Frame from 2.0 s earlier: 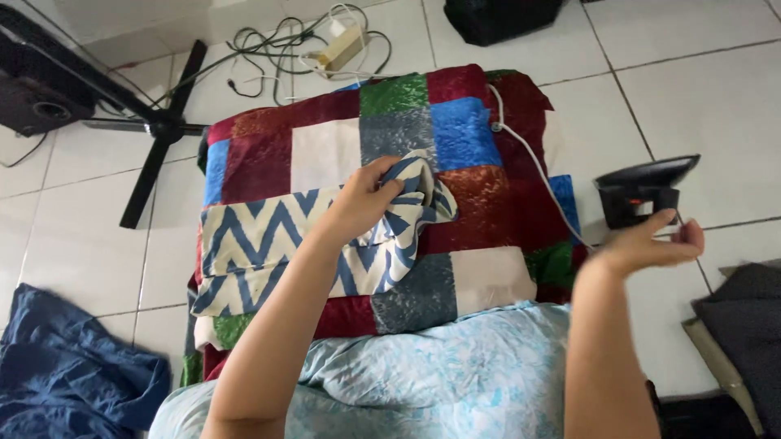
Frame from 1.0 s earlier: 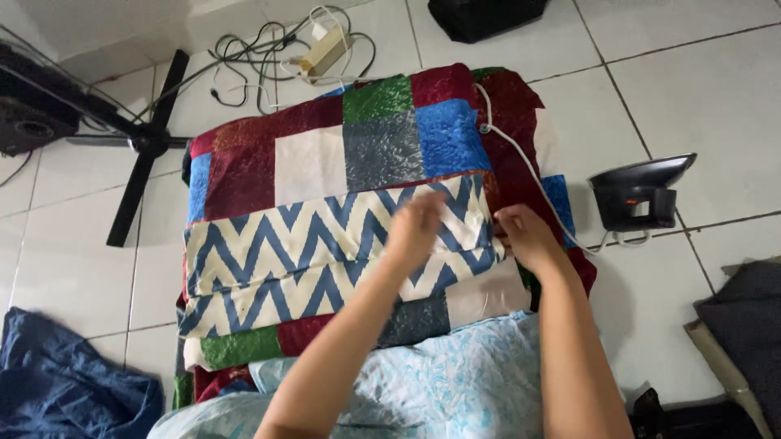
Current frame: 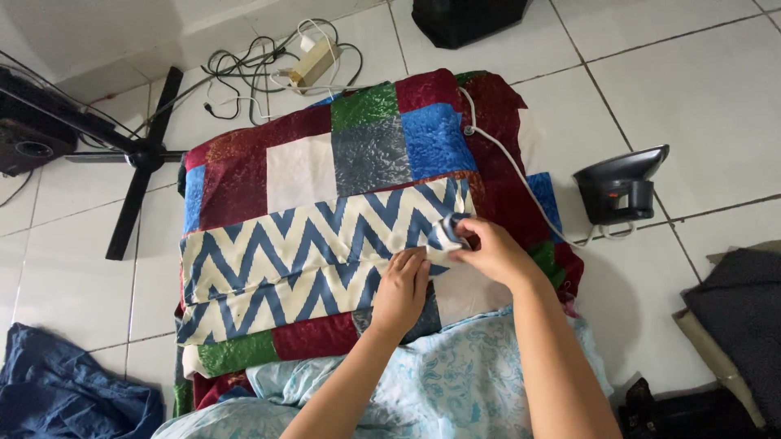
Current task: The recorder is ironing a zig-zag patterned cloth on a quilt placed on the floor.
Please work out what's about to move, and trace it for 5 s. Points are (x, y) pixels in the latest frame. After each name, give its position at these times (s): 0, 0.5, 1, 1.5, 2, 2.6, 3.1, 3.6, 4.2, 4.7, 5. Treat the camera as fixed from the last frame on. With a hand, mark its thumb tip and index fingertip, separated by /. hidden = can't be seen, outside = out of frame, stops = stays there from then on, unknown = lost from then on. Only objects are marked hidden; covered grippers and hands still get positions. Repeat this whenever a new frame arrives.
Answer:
blue and cream zig-zag cloth: (327, 259) (340, 260) (333, 258) (329, 256) (337, 254) (391, 254) (393, 257) (372, 259) (324, 266) (306, 270) (323, 266)
left hand: (425, 263)/(428, 256) (420, 261)/(425, 245) (452, 263)/(463, 239) (470, 296)/(461, 250) (466, 287)/(469, 256) (499, 291)/(498, 269) (517, 292)/(520, 254) (445, 273)/(459, 267) (265, 302)/(279, 278) (280, 279)/(263, 258) (308, 249)/(279, 234)
right hand: (447, 256)/(456, 233) (487, 234)/(505, 234) (459, 223)/(485, 221) (435, 195)/(453, 165) (451, 189)/(459, 166) (530, 189)/(520, 183) (522, 199)/(516, 182) (480, 178)/(471, 167) (256, 212)/(276, 218) (349, 238)/(348, 212) (361, 294)/(369, 229)

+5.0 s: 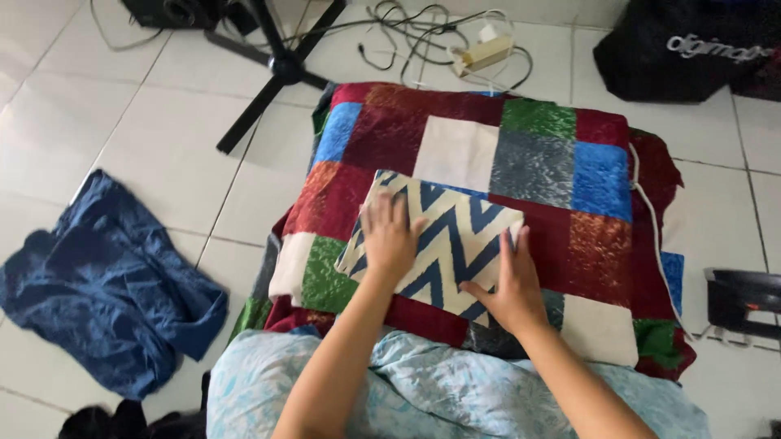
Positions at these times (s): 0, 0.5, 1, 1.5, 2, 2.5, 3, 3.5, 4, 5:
blue and cream zig-zag cloth: (439, 244) (436, 240) (519, 225) (510, 218) stops
black clothes iron: (747, 302) (747, 302) (747, 302) (747, 302) (747, 302) (753, 287) (651, 190) (500, 189) (506, 165) (572, 197)
left hand: (420, 219)/(398, 193) (390, 201)/(379, 181) (448, 191)/(445, 164) (429, 233)/(404, 214) (424, 235)/(402, 213) (440, 279)/(444, 251) (428, 269)/(433, 252) (427, 268)/(432, 253) (428, 271)/(433, 254) (425, 266)/(428, 244)
right hand: (461, 286)/(505, 229) (492, 254)/(504, 218) (569, 246)/(607, 192) (561, 265)/(573, 265) (595, 293)/(610, 294) (756, 297)/(765, 312) (656, 185)/(685, 188) (475, 184)/(499, 163) (483, 156)/(510, 141) (549, 187)/(587, 172)

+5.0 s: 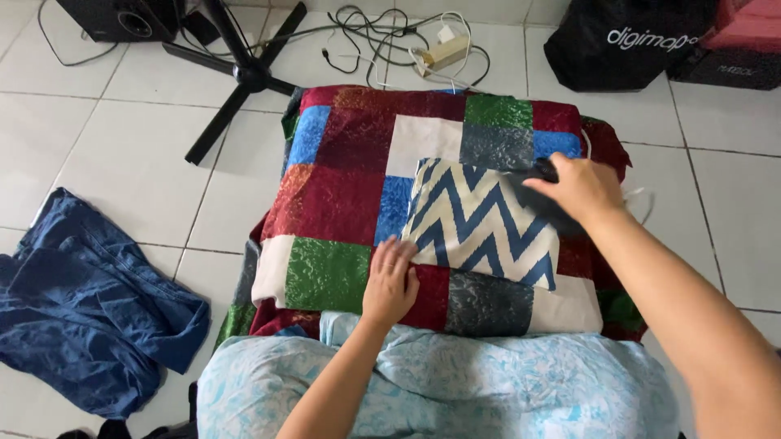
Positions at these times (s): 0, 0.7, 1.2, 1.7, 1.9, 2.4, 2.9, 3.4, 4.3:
blue and cream zig-zag cloth: (482, 222) (482, 222) (482, 222) (482, 222) (482, 222) (482, 222) (482, 222) (485, 222) (440, 213)
black clothes iron: (545, 195) (457, 272) (524, 264) (549, 283) (566, 283) (702, 261) (706, 270) (738, 301) (738, 301)
left hand: (412, 270)/(414, 248) (387, 259)/(381, 240) (405, 271)/(415, 248) (407, 272)/(413, 253) (408, 271)/(414, 250) (406, 275)/(413, 253) (405, 272)/(413, 250) (419, 244)/(423, 231) (420, 212)/(453, 220)
right hand: (524, 187)/(557, 171) (436, 257)/(449, 227) (495, 240)/(518, 219) (514, 260)/(542, 238) (534, 268)/(558, 246) (704, 257)/(721, 264) (700, 274)/(711, 278) (548, 236)/(558, 228) (477, 250)/(456, 237)

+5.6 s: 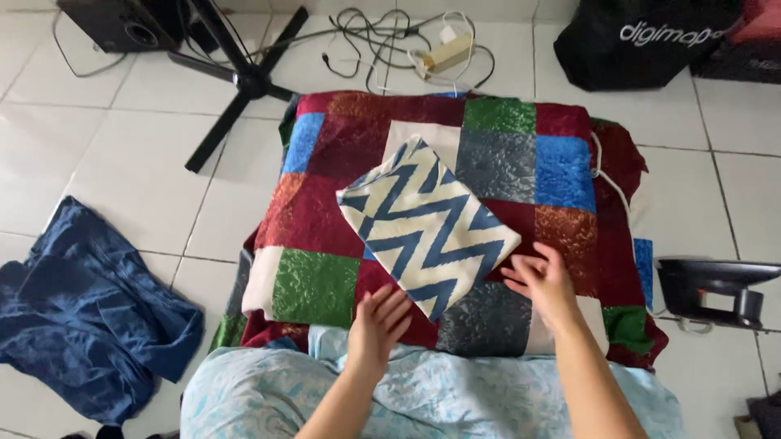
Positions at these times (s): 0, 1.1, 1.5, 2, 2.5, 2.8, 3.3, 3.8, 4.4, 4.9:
black clothes iron: (714, 291) (714, 291) (714, 291) (714, 291) (714, 291) (714, 291) (714, 291) (678, 261) (332, 294) (301, 261)
left hand: (366, 295)/(391, 287) (413, 320)/(416, 320) (412, 321)/(414, 320) (423, 325)/(418, 331) (445, 308)/(433, 271) (447, 311)/(433, 270) (372, 318)/(363, 276) (316, 272)/(317, 252) (286, 259)/(302, 254) (281, 257)/(299, 250)
right hand: (518, 257)/(534, 242) (509, 238)/(504, 235) (509, 240)/(511, 233) (504, 240)/(514, 233) (456, 267)/(463, 233) (442, 269)/(478, 219) (616, 304)/(632, 325) (691, 242)/(717, 249) (373, 253)/(399, 238) (340, 224)/(367, 213)

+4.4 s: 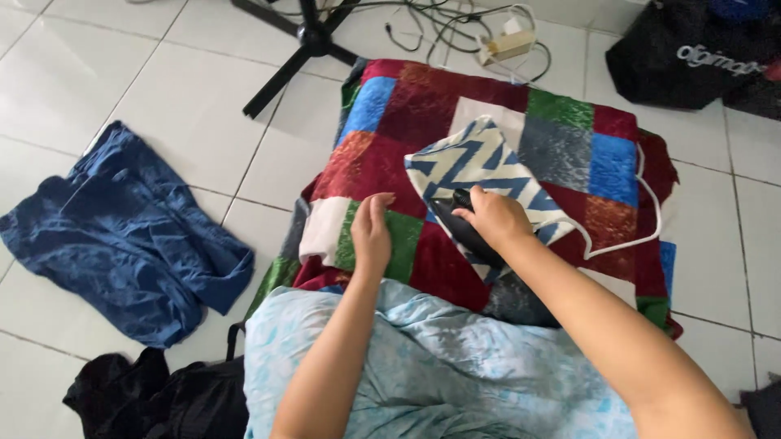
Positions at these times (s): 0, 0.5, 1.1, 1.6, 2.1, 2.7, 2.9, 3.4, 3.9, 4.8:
black clothes iron: (466, 228) (426, 196) (471, 252) (560, 214) (546, 186) (512, 171) (505, 159) (523, 229) (700, 223) (768, 294)
left hand: (376, 199)/(388, 198) (375, 196)/(389, 193) (383, 195)/(396, 194) (454, 236)/(454, 225) (452, 243)/(452, 231) (447, 237)/(444, 224) (445, 236)/(443, 224) (413, 206)/(418, 217) (409, 214)/(414, 220) (415, 224)/(417, 228)
right hand: (453, 211)/(479, 202) (420, 178)/(448, 174) (467, 245)/(491, 236) (549, 195)/(581, 196) (534, 174)/(566, 172) (499, 164)/(520, 151) (490, 156)/(514, 143) (504, 232)/(520, 215) (681, 247)/(715, 234) (739, 316)/(742, 324)

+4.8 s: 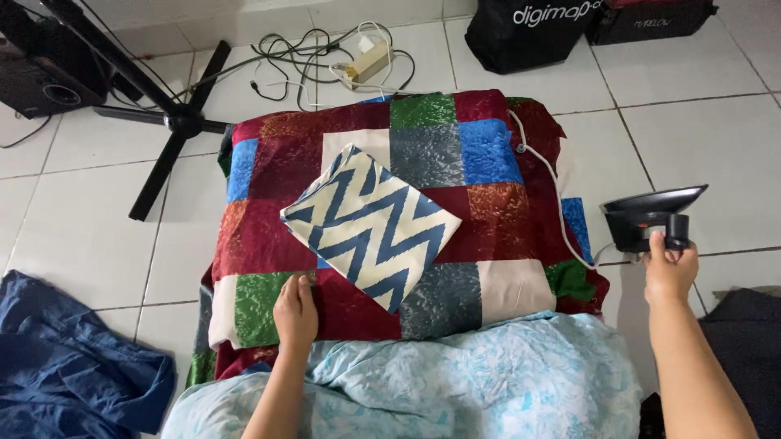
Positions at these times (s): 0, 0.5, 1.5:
blue and cream zig-zag cloth: (371, 227) (371, 227) (403, 256)
left hand: (300, 279)/(309, 280) (336, 292)/(340, 293) (380, 325)/(380, 327)
right hand: (654, 241)/(662, 247) (543, 279)/(536, 273) (491, 270)/(488, 271)

